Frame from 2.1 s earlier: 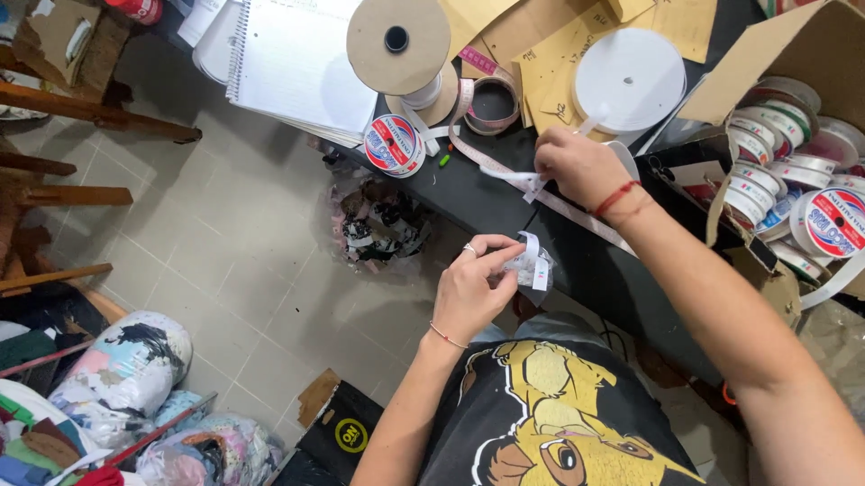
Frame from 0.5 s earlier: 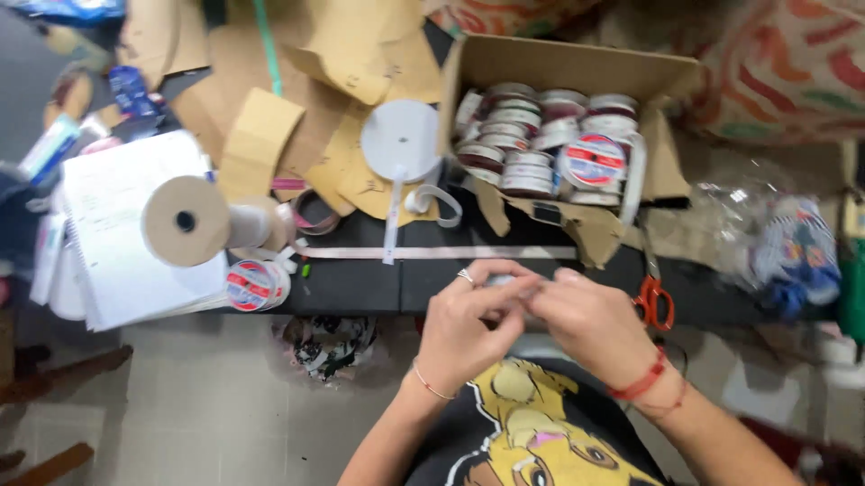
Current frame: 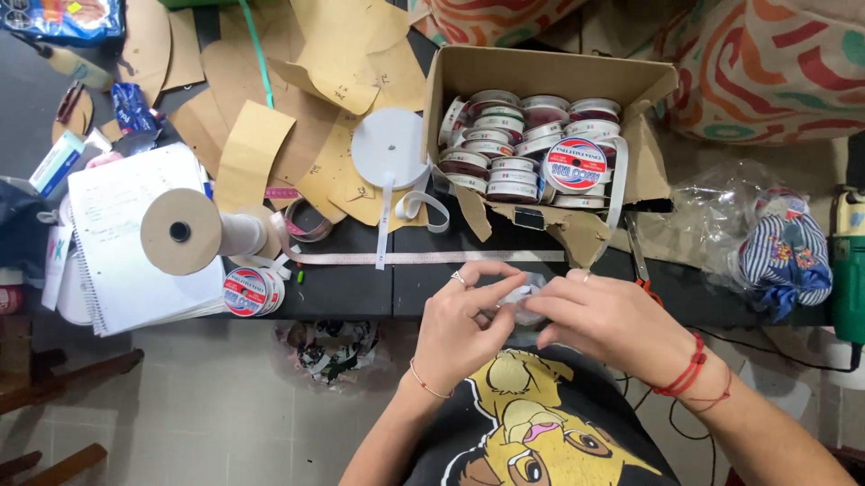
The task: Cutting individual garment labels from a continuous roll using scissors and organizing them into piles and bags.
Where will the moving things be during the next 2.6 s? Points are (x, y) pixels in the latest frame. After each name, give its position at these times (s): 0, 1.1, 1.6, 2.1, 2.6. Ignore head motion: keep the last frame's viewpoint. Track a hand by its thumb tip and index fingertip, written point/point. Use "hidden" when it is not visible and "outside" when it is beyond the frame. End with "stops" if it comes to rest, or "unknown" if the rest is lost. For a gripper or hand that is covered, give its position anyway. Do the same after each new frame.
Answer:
small clear plastic bag of labels: (524, 300) (578, 242) (632, 258) (836, 175) outside
patterned tote bag with navy fabric: (770, 68) (770, 68) (770, 68) (770, 68) outside
left hand: (508, 310)/(526, 277) (530, 280)/(532, 243) (605, 267)/(603, 243) (812, 211)/(810, 140) outside
right hand: (530, 332)/(539, 319) (623, 268)/(617, 259) (670, 265)/(666, 265) outside outside

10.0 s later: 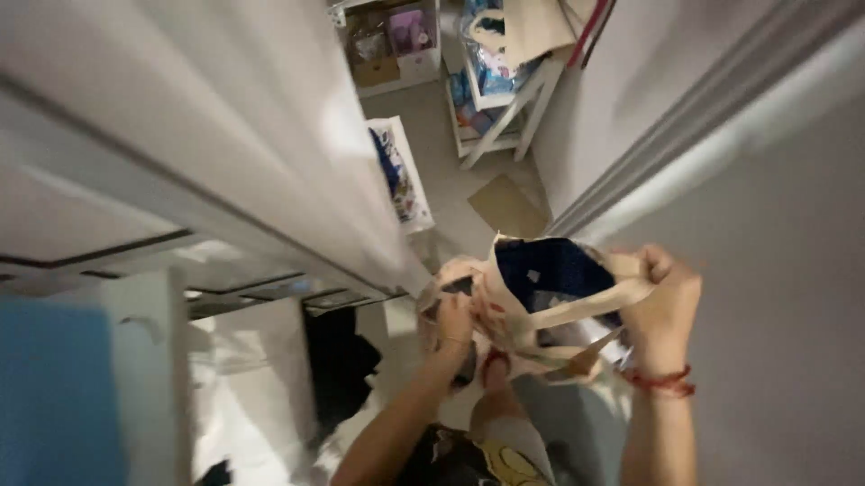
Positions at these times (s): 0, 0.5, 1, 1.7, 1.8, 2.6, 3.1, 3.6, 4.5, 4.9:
small clear plastic bag of labels: (595, 331) (525, 56) outside outside outside outside outside outside hidden hidden
patterned tote bag with light blue fabric: (453, 313) (458, 78) outside outside outside outside outside outside outside outside
patterned tote bag with navy fabric: (557, 304) outside outside outside outside outside outside outside outside outside
left hand: (463, 306)/(464, 316) (473, 79)/(469, 87) outside outside outside outside outside outside outside outside
right hand: (616, 266)/(622, 288) outside outside outside outside outside outside outside outside outside

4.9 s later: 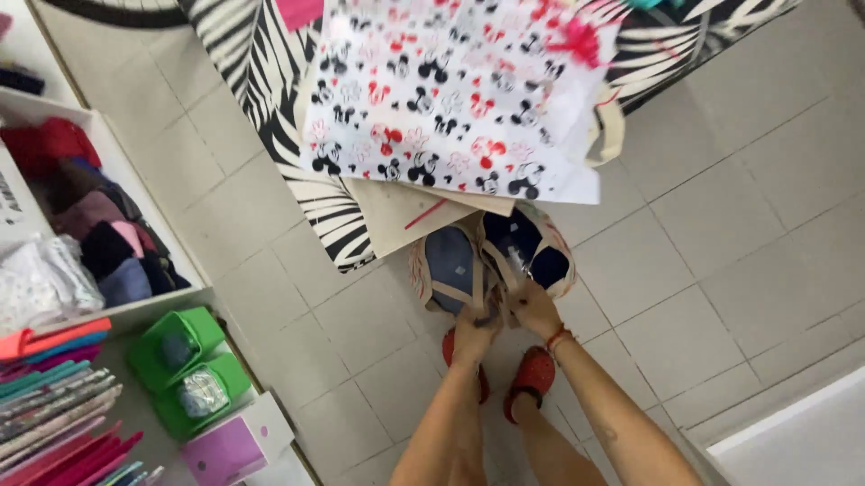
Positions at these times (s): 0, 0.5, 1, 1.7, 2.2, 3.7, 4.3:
patterned tote bag with light blue fabric: (451, 267) (547, 366) hidden hidden hidden hidden hidden
patterned tote bag with navy fabric: (527, 254) (644, 344) hidden hidden hidden hidden hidden

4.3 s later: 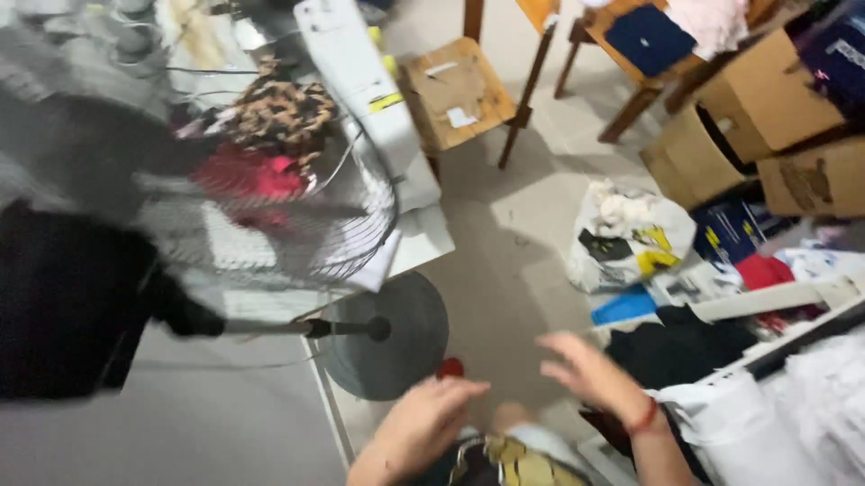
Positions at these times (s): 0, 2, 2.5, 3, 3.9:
right hand: (545, 370)/(538, 343) outside outside outside outside

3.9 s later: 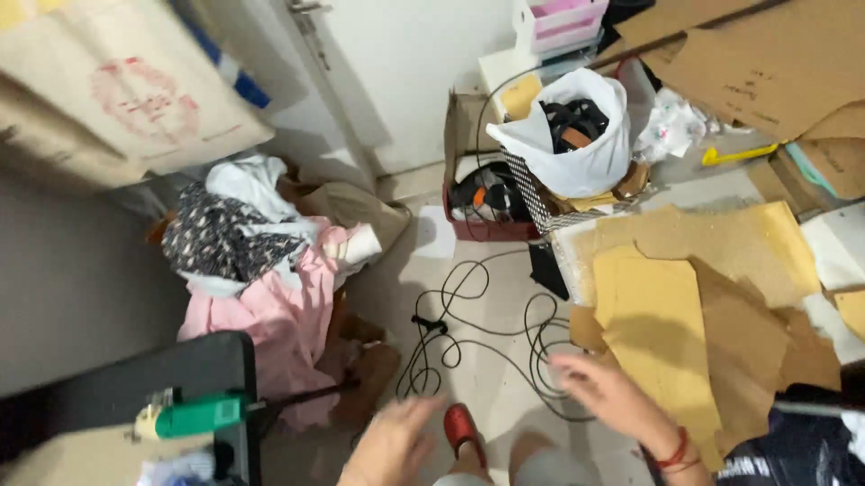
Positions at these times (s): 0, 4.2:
left hand: (422, 439)/(446, 397) (585, 407)/(608, 438)
right hand: (562, 386)/(548, 364) outside

